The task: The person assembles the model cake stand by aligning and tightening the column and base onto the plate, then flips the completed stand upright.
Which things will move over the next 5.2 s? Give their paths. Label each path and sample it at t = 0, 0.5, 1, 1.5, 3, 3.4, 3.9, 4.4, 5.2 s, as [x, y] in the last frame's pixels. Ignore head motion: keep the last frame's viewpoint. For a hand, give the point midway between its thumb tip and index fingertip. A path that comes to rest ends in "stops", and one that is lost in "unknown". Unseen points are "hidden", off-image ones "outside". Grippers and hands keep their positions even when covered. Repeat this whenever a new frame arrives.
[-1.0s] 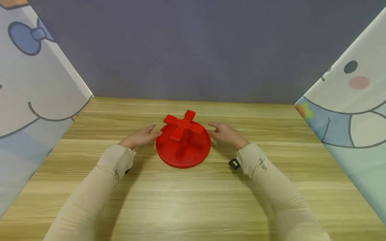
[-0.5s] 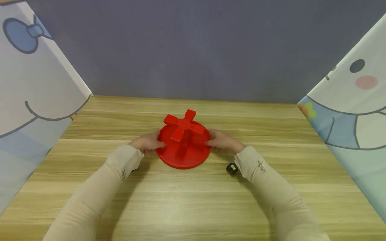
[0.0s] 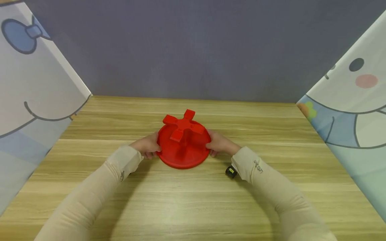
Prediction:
red model cake stand: [183, 141] [186, 142] [189, 142] [192, 141] [189, 135] [192, 124] [191, 120] [189, 121] [187, 125]
left hand: [158, 145] [160, 147] [161, 142] [165, 139] [157, 137] [153, 126] [151, 119] stops
right hand: [204, 139] [208, 140] [214, 142] [218, 145] [221, 142] [221, 137] [219, 133] [216, 131] [217, 126]

